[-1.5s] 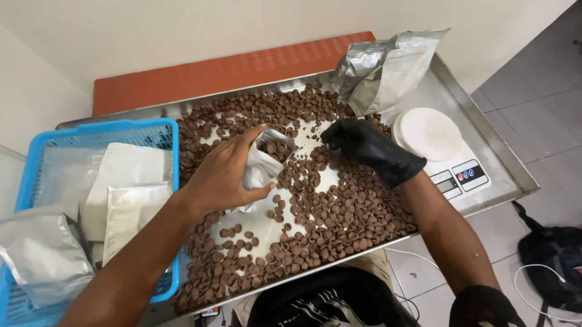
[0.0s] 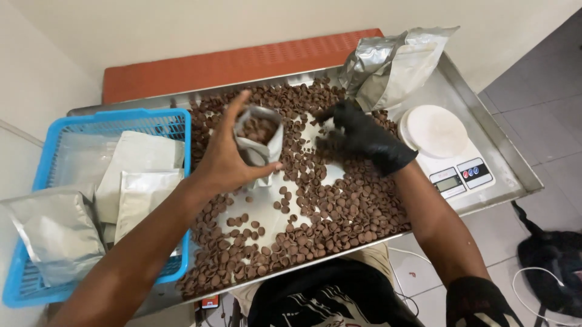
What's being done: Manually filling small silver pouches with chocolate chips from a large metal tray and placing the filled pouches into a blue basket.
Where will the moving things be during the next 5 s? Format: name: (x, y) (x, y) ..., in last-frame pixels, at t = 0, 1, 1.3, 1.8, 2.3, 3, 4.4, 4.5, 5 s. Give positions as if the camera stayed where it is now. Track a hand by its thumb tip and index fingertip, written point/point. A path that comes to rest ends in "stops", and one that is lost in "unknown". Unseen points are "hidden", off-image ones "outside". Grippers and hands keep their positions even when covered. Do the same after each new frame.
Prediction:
open silver foil pouch: (258, 145) (267, 152) (269, 152) (262, 157) (265, 158) (269, 166) (277, 161) stops
left hand: (279, 169)/(248, 98) (282, 180)/(265, 109) (281, 177)/(266, 113) (282, 171)/(259, 109) (279, 179)/(264, 112) (283, 187)/(273, 151) (275, 195)/(281, 139) (275, 197)/(280, 141) (280, 201)/(280, 140)
right hand: (319, 140)/(312, 122) (332, 128)/(322, 117) (340, 80)/(320, 83) (251, 137)/(249, 118) (290, 155)/(279, 153) (281, 197)/(271, 153) (306, 183)/(289, 161) (300, 187)/(277, 163) (296, 193)/(263, 146)

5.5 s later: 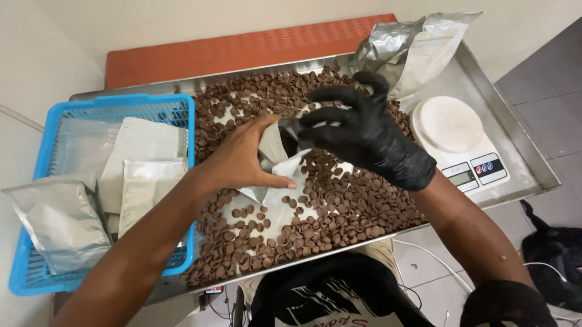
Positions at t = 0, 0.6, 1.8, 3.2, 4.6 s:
open silver foil pouch: (277, 157) (277, 154) (268, 156) stops
left hand: (293, 187)/(284, 122) (290, 182)/(280, 115) (291, 177)/(284, 122) (286, 173)/(284, 119) (286, 171)/(282, 119)
right hand: (310, 132)/(300, 134) (324, 160)/(318, 145) (327, 69)/(303, 62) (340, 118)/(330, 109) (322, 169)/(316, 129)

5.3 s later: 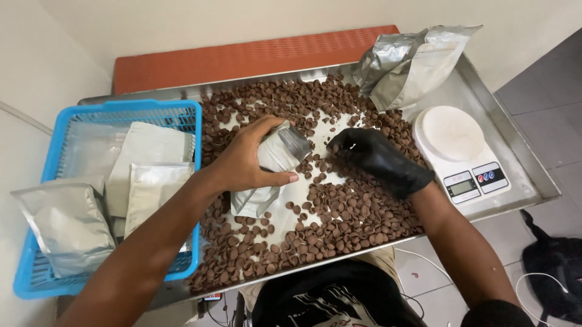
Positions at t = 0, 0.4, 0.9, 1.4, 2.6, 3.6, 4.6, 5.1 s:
handful of chocolate chips: hidden (356, 121) (318, 117) hidden hidden hidden hidden hidden
right hand: (330, 160)/(325, 152) (379, 97)/(355, 91) (354, 91)/(317, 78) (359, 100)/(330, 88) (328, 155)/(321, 146) (341, 91)/(309, 92) (310, 184)/(303, 144) (319, 160)/(316, 145)

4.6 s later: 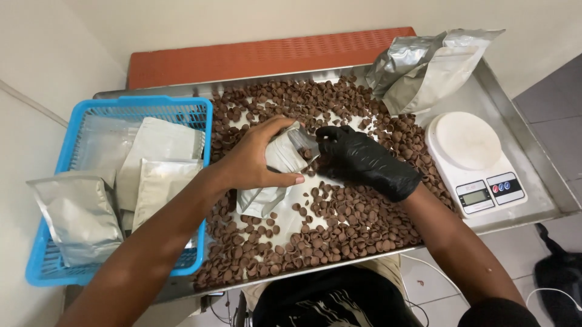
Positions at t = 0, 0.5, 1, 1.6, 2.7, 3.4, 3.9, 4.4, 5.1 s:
open silver foil pouch: (278, 163) (279, 164) (279, 164) (280, 165) (278, 167) (281, 166) (283, 166) (283, 166) (307, 164)
handful of chocolate chips: hidden hidden hidden (371, 119) (315, 126) hidden hidden hidden hidden
left hand: (299, 181)/(299, 130) (299, 181)/(299, 130) (299, 181)/(300, 130) (300, 182)/(300, 132) (300, 183)/(300, 132) (301, 184)/(300, 133) (300, 184)/(301, 133) (300, 187)/(299, 133) (315, 190)/(299, 135)
right hand: (317, 186)/(311, 146) (327, 163)/(325, 147) (334, 146)/(326, 149) (379, 106)/(374, 102) (342, 101)/(321, 96) (347, 160)/(344, 148) (338, 179)/(334, 169) (340, 175)/(335, 164) (381, 99)/(375, 99)

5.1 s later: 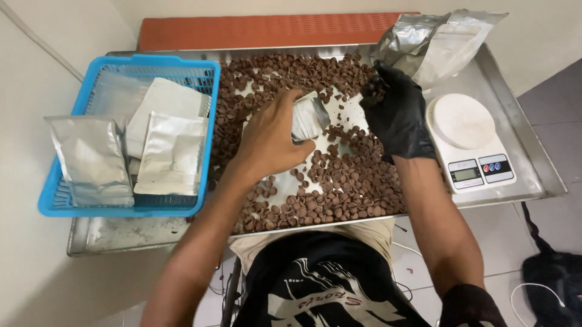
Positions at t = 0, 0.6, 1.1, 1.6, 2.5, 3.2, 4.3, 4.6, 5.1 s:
handful of chocolate chips: (376, 93) (346, 77) hidden hidden hidden hidden hidden hidden hidden
left hand: (310, 145)/(299, 92) (321, 134)/(291, 91) (325, 143)/(290, 95) (323, 137)/(290, 91) (324, 138)/(294, 93) (311, 141)/(300, 93) stops
right hand: (381, 67)/(375, 68) (371, 47)/(349, 41) (334, 85)/(324, 60) (332, 133)/(333, 112) (350, 126)/(343, 119) (401, 54)/(368, 50) (340, 140)/(335, 129) (353, 111)/(345, 115) (384, 74)/(384, 66)

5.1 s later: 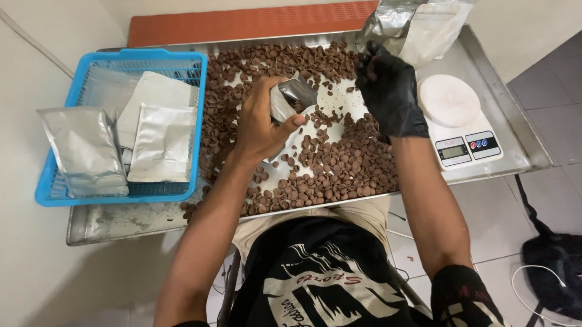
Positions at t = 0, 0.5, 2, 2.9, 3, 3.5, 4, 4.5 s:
left hand: (300, 121)/(287, 83) (300, 121)/(285, 85) (304, 121)/(286, 87) (304, 119)/(288, 86) (304, 120)/(288, 87) (306, 124)/(289, 88) (317, 120)/(283, 68) (318, 127)/(290, 78)
right hand: (368, 57)/(368, 49) (343, 31)/(318, 25) (340, 129)/(335, 116) (306, 86)/(310, 65) (295, 90)/(298, 69) (335, 105)/(333, 76) (334, 110)/(331, 105) (339, 108)/(334, 106)

